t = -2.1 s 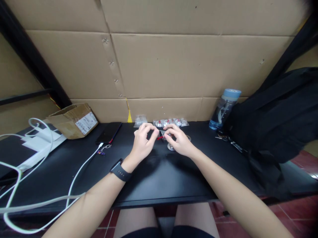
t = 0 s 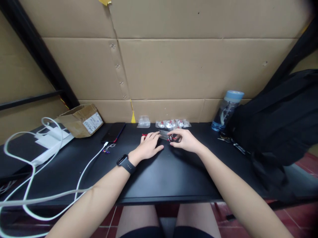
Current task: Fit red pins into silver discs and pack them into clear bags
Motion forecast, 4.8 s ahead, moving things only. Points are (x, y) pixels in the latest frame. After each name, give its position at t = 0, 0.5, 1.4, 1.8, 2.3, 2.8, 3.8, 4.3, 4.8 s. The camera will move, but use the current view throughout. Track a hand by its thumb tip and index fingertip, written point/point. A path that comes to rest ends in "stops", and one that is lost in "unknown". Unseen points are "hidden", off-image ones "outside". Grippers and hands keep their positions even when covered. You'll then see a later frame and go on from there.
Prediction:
clear plastic bag: (163, 136) (168, 141) (166, 139) (164, 139) (167, 141) (166, 141) (165, 139) (164, 140) (163, 128)
left hand: (163, 146)/(163, 138) (167, 155)/(169, 152) (167, 158)/(173, 150) (167, 159)/(173, 151) (165, 153)/(168, 152) (161, 143)/(160, 144) (160, 138)/(161, 130) (157, 135)/(157, 129) (146, 135)/(147, 134)
right hand: (171, 144)/(167, 136) (177, 145)/(170, 136) (173, 147)/(170, 139) (171, 144)/(167, 140) (168, 141)/(166, 136) (172, 143)/(172, 142) (170, 137)/(167, 133) (166, 144)/(165, 138) (169, 130)/(166, 125)

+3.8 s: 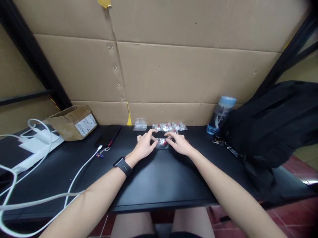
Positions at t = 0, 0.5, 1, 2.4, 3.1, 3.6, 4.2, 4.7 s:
clear plastic bag: (161, 143) (161, 143) (160, 132) (171, 133) stops
silver disc: hidden hidden hidden (178, 140) (165, 140) (162, 142) (165, 140) (161, 145)
red pin: hidden hidden hidden (154, 141) (162, 140) (163, 140) (164, 141) (164, 145)
left hand: (157, 141)/(158, 133) (154, 138)/(154, 133) (142, 139)/(143, 138) (155, 142)/(154, 143) (161, 141)/(160, 137) (161, 141)/(159, 135) (163, 140)/(157, 136) (166, 148)/(164, 134)
right hand: (167, 140)/(164, 137) (163, 148)/(162, 141) (165, 133)/(162, 128) (178, 145)/(175, 137) (166, 147)/(166, 135) (164, 150)/(164, 136) (166, 140)/(165, 141) (167, 141)/(166, 143)

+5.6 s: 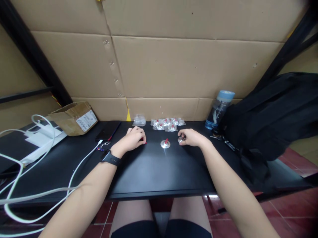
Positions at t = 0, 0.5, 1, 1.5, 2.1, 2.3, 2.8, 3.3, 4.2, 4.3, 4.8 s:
silver disc: (165, 144) (165, 144) (165, 144) (165, 144) (165, 144) (165, 144) (165, 144) (165, 144) (165, 144) (165, 144) (162, 135)
red pin: (167, 141) (167, 141) (167, 141) (167, 141) (167, 141) (167, 141) (167, 141) (167, 141) (167, 141) (167, 141) (163, 135)
silver disc: (181, 139) (173, 135) (160, 132) (158, 133) (161, 133) (159, 136) (157, 142) (156, 146) (156, 147) (156, 146) (159, 135)
red pin: (146, 143) (156, 135) (158, 133) (158, 133) (156, 137) (156, 138) (159, 141) stops
left hand: (146, 141)/(144, 143) (155, 136)/(155, 133) (158, 133)/(159, 134) (156, 133)/(159, 132) (159, 133)/(159, 133) (152, 126)/(154, 126) (158, 143)/(158, 143) (153, 141)/(155, 139) (159, 148)/(158, 147) (158, 145)/(157, 147) (157, 136)/(157, 137)
right hand: (181, 145)/(178, 137) (174, 140)/(172, 132) (160, 139)/(163, 127) (159, 141)/(161, 130) (162, 134)/(163, 136) (162, 135)/(162, 138) (161, 139)/(161, 140) (180, 141)/(178, 138) (174, 146)/(170, 136) (169, 145)/(165, 136) (165, 134)/(164, 136)

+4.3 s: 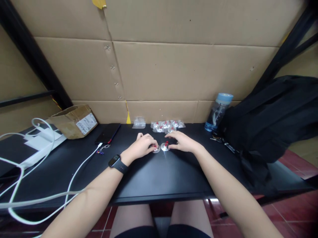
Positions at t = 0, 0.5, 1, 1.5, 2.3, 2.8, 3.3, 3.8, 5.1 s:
silver disc: (165, 147) (162, 137) (161, 139) (165, 138) (168, 137) (169, 137) (170, 136) (170, 136) (179, 130)
silver disc: (156, 149) (159, 137) (160, 139) (163, 138) (166, 137) (167, 137) (168, 136) (168, 136) (176, 129)
red pin: (156, 145) (157, 144) (158, 142) (160, 140) (163, 140) (164, 140) (165, 138) (165, 139) hidden
clear plastic bag: (139, 122) (139, 122) (139, 122) (139, 122) (139, 122) (139, 122) (137, 122) (138, 124) (166, 143)
left hand: (158, 147)/(157, 149) (157, 138)/(157, 139) (159, 138)/(158, 139) (146, 131)/(147, 132) (141, 132)/(143, 131) (141, 132)/(143, 129) (136, 130)/(140, 128) (136, 127)/(134, 125) (162, 158)/(166, 150)
right hand: (169, 148)/(165, 138) (165, 137)/(164, 139) (161, 137)/(162, 135) (162, 144)/(161, 136) (164, 142)/(164, 134) (165, 141)/(165, 134) (166, 140)/(166, 133) (166, 140)/(166, 133) (173, 134)/(173, 126)

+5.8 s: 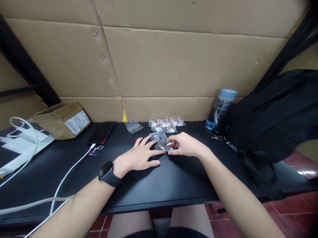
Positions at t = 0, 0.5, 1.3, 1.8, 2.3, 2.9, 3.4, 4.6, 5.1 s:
silver disc: (172, 145) (168, 144) (161, 139) hidden hidden hidden hidden hidden hidden
silver disc: (169, 146) (166, 144) (160, 139) hidden hidden hidden hidden hidden hidden
clear plastic bag: (159, 139) (159, 141) (159, 145) (159, 140) (159, 139) (158, 139) (184, 127) hidden (183, 128)
silver disc: (181, 144) (181, 144) (181, 144) (181, 144) (181, 144) (181, 144) (181, 144) (176, 140) (162, 135)
red pin: hidden hidden hidden hidden hidden hidden hidden (153, 139) (159, 135)
left hand: (159, 163)/(165, 152) (158, 167)/(165, 154) (157, 160)/(159, 148) (154, 143)/(152, 144) (151, 144)/(158, 133) (153, 140)/(154, 130) (136, 133)/(138, 132) (151, 140)/(151, 140) (158, 136)/(159, 138)
right hand: (170, 154)/(167, 145) (166, 149)/(168, 148) (162, 146)/(160, 142) (164, 142)/(166, 142) (164, 145)/(159, 138) (164, 141)/(162, 131) (187, 129)/(188, 122) (178, 146)/(173, 139) (163, 142)/(162, 131)

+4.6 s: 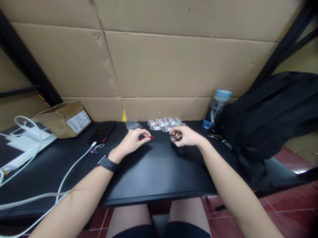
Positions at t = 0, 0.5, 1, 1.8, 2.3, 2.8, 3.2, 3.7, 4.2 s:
silver disc: (174, 138) (160, 133) (158, 134) (159, 140) (164, 141) stops
red pin: (152, 138) (158, 133) (159, 135) (160, 138) (166, 137) (166, 137) (166, 137) hidden hidden
silver disc: hidden hidden hidden hidden (179, 143) (178, 143) (178, 144) (162, 139) (161, 140)
red pin: hidden hidden hidden hidden hidden (144, 142) (150, 138) (158, 139) (161, 144)
left hand: (150, 139)/(150, 138) (157, 134)/(158, 136) (156, 135)/(157, 135) (160, 142)/(160, 137) (141, 140)/(141, 138) (143, 140)/(142, 142) (150, 138)/(149, 139) (156, 139)/(157, 139) (160, 143)/(160, 143)
right hand: (176, 144)/(171, 137) (161, 140)/(161, 129) (157, 141)/(160, 131) (162, 137)/(161, 130) (175, 140)/(174, 134) (179, 148)/(175, 141) (183, 151)/(171, 144) (163, 145)/(160, 137) (162, 146)/(161, 143)

